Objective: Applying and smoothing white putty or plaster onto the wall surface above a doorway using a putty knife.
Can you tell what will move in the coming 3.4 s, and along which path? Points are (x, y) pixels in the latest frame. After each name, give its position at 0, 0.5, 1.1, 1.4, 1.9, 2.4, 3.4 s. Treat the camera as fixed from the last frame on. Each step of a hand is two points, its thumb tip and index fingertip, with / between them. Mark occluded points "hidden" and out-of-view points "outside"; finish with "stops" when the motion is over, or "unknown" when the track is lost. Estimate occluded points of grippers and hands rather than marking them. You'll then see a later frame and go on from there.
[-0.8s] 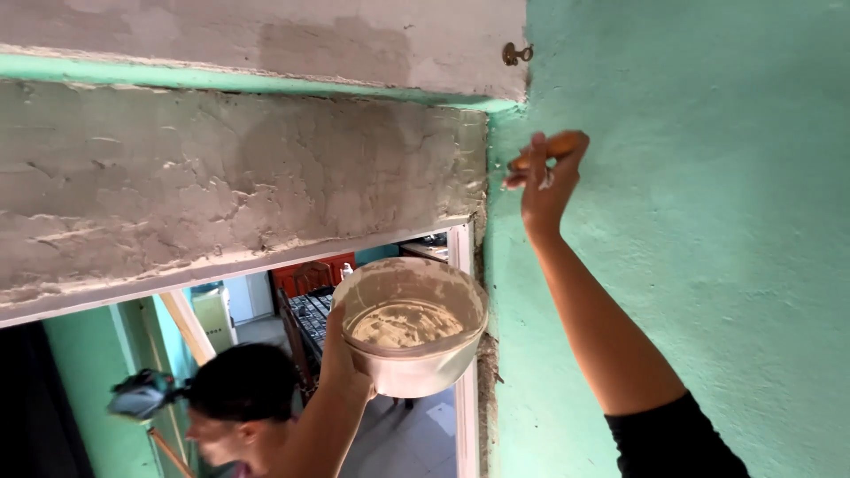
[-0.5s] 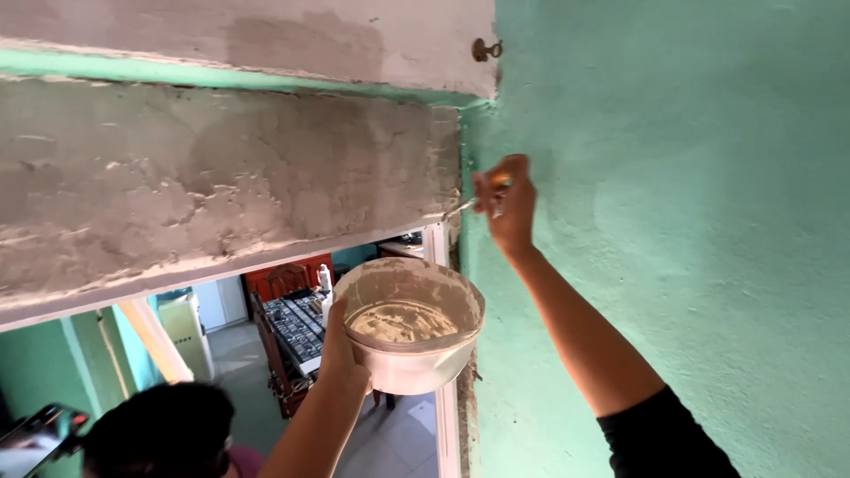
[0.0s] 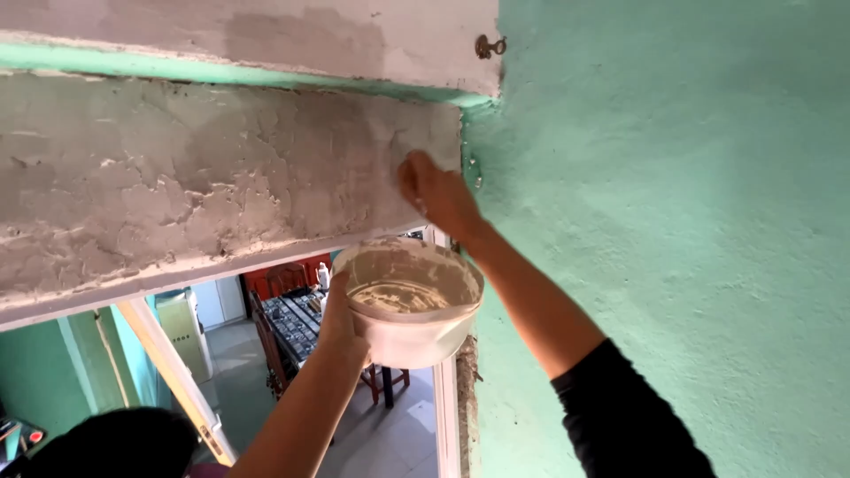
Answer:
plastic tub of putty: (408, 303) (383, 309) (376, 315) (364, 318) (369, 323) (361, 327) (377, 329)
putty knife with wooden handle: (425, 189) (366, 210) (409, 205) (371, 217) (421, 206) (368, 220) (477, 305)
left hand: (346, 271)/(372, 270) (331, 279)/(346, 285) (324, 285)/(341, 294) (326, 358)/(319, 288) (320, 369)/(319, 295) (323, 370)/(313, 301) (320, 304)/(334, 310)
right hand: (411, 178)/(413, 171) (340, 217)/(338, 199) (376, 221)/(377, 206) (335, 235)/(341, 214) (388, 215)/(395, 193) (335, 238)/(335, 219) (499, 320)/(491, 300)

